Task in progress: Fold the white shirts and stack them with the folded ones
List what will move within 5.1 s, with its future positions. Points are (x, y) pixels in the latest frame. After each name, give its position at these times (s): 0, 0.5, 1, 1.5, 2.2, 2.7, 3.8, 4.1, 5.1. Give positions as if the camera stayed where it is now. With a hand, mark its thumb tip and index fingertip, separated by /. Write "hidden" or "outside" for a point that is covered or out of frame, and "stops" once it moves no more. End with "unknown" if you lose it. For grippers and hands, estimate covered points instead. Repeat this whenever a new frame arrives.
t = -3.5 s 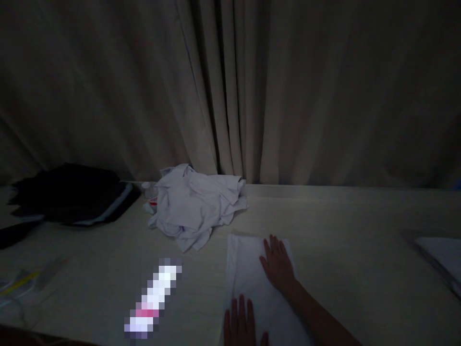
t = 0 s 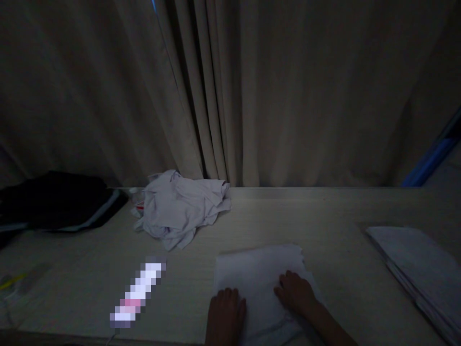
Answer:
left hand: (242, 302)/(239, 296) (245, 273)/(237, 253) (240, 277)/(236, 256) (239, 341)/(239, 307) (243, 345)/(252, 328) (245, 277)/(241, 260) (245, 281)/(237, 260) (253, 310)/(247, 280) unknown
right hand: (278, 285)/(281, 283) (267, 261)/(270, 247) (279, 259)/(282, 244) (289, 315)/(286, 288) (290, 319)/(289, 291) (278, 274)/(283, 256) (290, 274)/(292, 254) (288, 300)/(287, 273) (281, 318)/(276, 295)

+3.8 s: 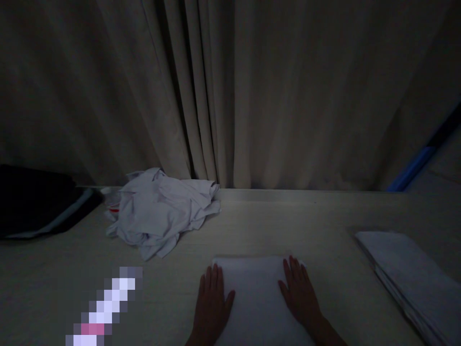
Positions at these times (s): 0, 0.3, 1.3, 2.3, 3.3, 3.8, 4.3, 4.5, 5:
folded white shirt: (256, 302) (256, 302) (256, 302) (266, 306) (262, 305) (256, 300) (256, 299) (255, 299) (257, 304)
left hand: (231, 295)/(223, 271) (239, 329)/(234, 295) unknown
right hand: (280, 285)/(283, 264) (278, 316)/(277, 286) (270, 338)/(265, 311) (245, 326)/(250, 297) outside unknown

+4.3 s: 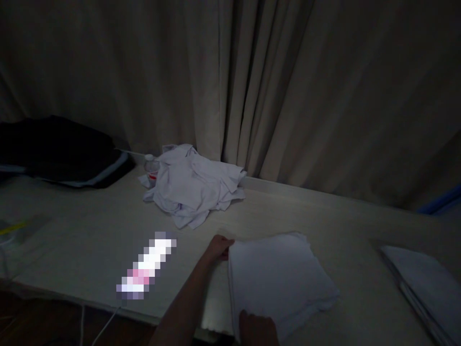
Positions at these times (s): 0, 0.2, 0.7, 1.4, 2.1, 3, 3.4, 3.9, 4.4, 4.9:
folded white shirt: (277, 282) (277, 281) (279, 285) (272, 268) (271, 270) (274, 272) (281, 275) (281, 293) stops
left hand: (234, 239)/(233, 246) (233, 239)/(232, 245) (236, 237)/(234, 243) (231, 235)/(230, 241) (232, 237)/(229, 241) (235, 237)/(230, 241) (244, 242)/(239, 234) (256, 294)/(258, 272) (261, 313)/(260, 286) (258, 303)/(251, 276)
right hand: (242, 343)/(241, 320) (244, 340)/(240, 331) (231, 331)/(234, 330) (235, 234)/(236, 239) (252, 231)/(254, 237) (286, 232)/(286, 239) (294, 235)/(294, 242) (304, 256)/(303, 246) (311, 312)/(312, 286) (319, 300)/(325, 280)

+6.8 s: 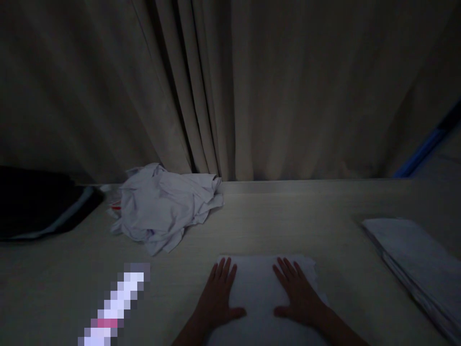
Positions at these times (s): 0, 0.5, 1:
left hand: (241, 315)/(236, 266) (244, 314)/(242, 263) (235, 334)/(235, 280)
right hand: (277, 316)/(274, 267) (276, 307)/(271, 261) (293, 325)/(283, 277)

